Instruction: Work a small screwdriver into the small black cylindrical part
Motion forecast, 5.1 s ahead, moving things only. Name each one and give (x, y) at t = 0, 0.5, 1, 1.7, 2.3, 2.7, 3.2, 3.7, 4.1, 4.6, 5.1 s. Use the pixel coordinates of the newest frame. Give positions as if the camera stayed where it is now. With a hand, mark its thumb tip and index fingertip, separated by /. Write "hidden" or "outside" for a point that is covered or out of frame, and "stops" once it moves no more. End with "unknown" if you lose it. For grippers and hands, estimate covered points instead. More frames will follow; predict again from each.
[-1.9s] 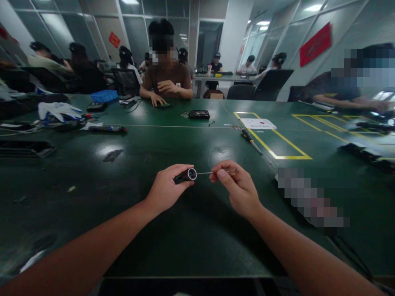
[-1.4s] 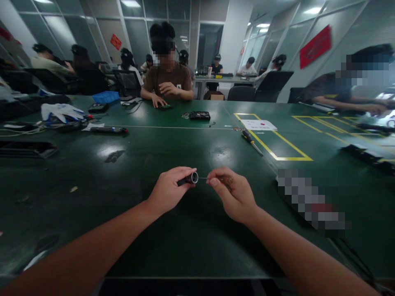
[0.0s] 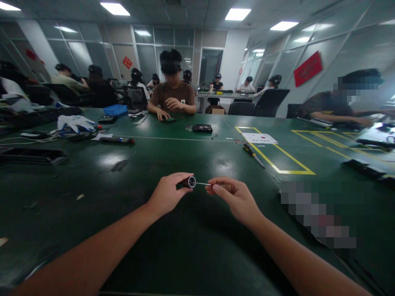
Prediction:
right hand: (212, 186)/(208, 183) (216, 179)/(211, 180) (214, 182)/(210, 182) (211, 189)/(206, 187) (209, 191)/(203, 191) (209, 189)/(204, 186) (211, 185)/(206, 183) (215, 182)/(210, 181) (211, 187)/(210, 184) (211, 187)/(213, 187) (211, 187)/(212, 187)

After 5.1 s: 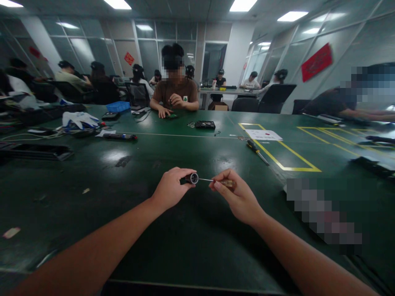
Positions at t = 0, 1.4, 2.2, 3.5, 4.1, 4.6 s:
right hand: (214, 183)/(216, 183) (217, 175)/(215, 177) (220, 172)/(218, 175) (224, 170)/(221, 173) (218, 177)/(216, 178) (222, 173)/(219, 174)

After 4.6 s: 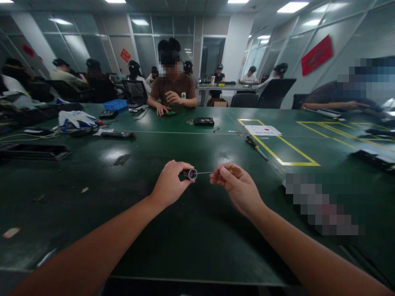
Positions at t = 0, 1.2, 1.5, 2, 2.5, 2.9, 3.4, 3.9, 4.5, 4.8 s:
right hand: (221, 168)/(218, 170) (216, 173)/(214, 173) (218, 169)/(216, 171) (219, 171)/(217, 171) (216, 175)/(214, 175) (215, 175)/(213, 175) (217, 171)/(215, 172) (221, 168)/(219, 170) (221, 166)/(219, 169) (219, 170)/(217, 172)

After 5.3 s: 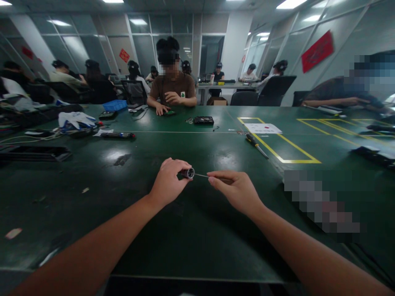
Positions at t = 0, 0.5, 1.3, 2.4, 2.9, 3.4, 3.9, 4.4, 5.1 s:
right hand: (209, 179)/(205, 175) (209, 176)/(206, 179) (210, 179)/(208, 180) (212, 180)/(209, 181) (213, 179)/(210, 180) (213, 180)/(211, 181) (217, 175)/(218, 172) (215, 175)/(212, 172) (211, 179)/(207, 173)

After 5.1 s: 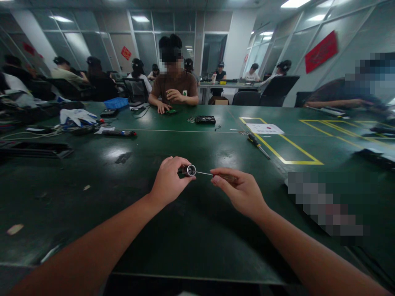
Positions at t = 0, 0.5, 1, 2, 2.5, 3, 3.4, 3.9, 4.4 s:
small black cylindrical part with silver rim: (188, 170) (188, 171) (193, 175) stops
left hand: (192, 176)/(189, 167) (193, 174)/(188, 167) (194, 178)/(198, 169) (196, 181)/(202, 168) (195, 180)/(202, 168) (196, 181)/(202, 167) stops
right hand: (214, 178)/(210, 173) (219, 172)/(214, 169) (221, 169)/(218, 170) (219, 174)/(218, 173) (224, 165)/(222, 167) (222, 168)/(221, 170) (229, 162)/(225, 166) (223, 167)/(222, 169) (224, 168)/(222, 169)

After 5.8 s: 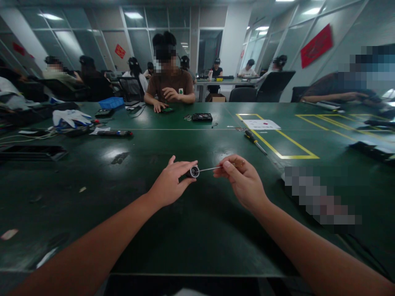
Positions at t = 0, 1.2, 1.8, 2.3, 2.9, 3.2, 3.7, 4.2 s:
small screwdriver with amber handle: (218, 168) (219, 170) (217, 172) (218, 173) stops
right hand: (224, 162)/(222, 164) (217, 172)/(215, 170) (214, 174)/(213, 172) (214, 175)/(212, 172) (216, 175)/(213, 173) (214, 176)/(212, 175) stops

